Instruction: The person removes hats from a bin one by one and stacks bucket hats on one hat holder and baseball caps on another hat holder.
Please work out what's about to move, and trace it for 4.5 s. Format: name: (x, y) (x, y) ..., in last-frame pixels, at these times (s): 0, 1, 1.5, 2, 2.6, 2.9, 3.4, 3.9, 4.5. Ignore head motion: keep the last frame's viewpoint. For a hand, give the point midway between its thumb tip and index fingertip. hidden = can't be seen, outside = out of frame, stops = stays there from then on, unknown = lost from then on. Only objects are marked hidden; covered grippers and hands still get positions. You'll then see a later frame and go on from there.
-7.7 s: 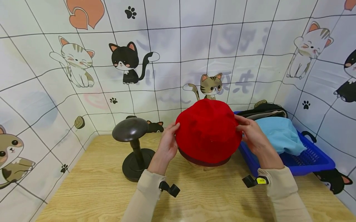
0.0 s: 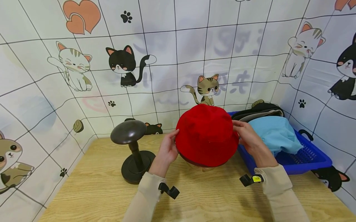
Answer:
right hand: (230, 123) (231, 123) (231, 123) (231, 125) (232, 124) (232, 119) (233, 124) (230, 128) (229, 130)

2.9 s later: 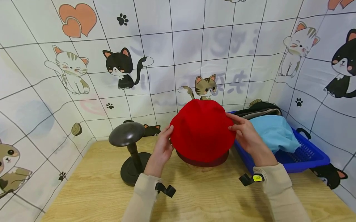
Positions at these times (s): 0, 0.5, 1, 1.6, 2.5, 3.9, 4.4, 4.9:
light blue bucket hat: (272, 133) (272, 133) (272, 133) (272, 133) (272, 133) (272, 133) (254, 135) (255, 138)
left hand: (177, 125) (176, 128) (179, 133) (179, 134) (173, 130) (245, 148) (251, 153) (251, 155)
right hand: (230, 119) (231, 124) (228, 128) (227, 130) (243, 119) (278, 125) (280, 129) (278, 131)

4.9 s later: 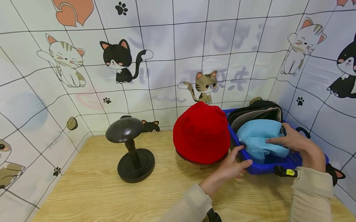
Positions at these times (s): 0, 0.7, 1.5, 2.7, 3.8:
light blue bucket hat: (263, 139) (269, 141) (271, 141) (273, 146) hidden
right hand: (278, 130) (280, 124) (290, 115) (290, 114) (290, 122)

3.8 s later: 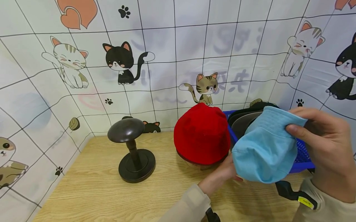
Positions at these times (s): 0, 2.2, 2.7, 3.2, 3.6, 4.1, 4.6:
light blue bucket hat: (266, 147) (297, 139) (297, 129) (255, 117) (228, 119) (218, 122) (217, 123)
left hand: (250, 156) (243, 148) (238, 141) (206, 127) (187, 119) (183, 121) (183, 122)

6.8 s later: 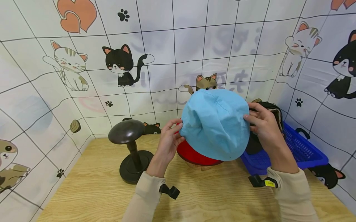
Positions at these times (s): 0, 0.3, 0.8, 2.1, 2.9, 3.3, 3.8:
right hand: (245, 109) (244, 110) (244, 109) (245, 109) (237, 114) (236, 114) (238, 111)

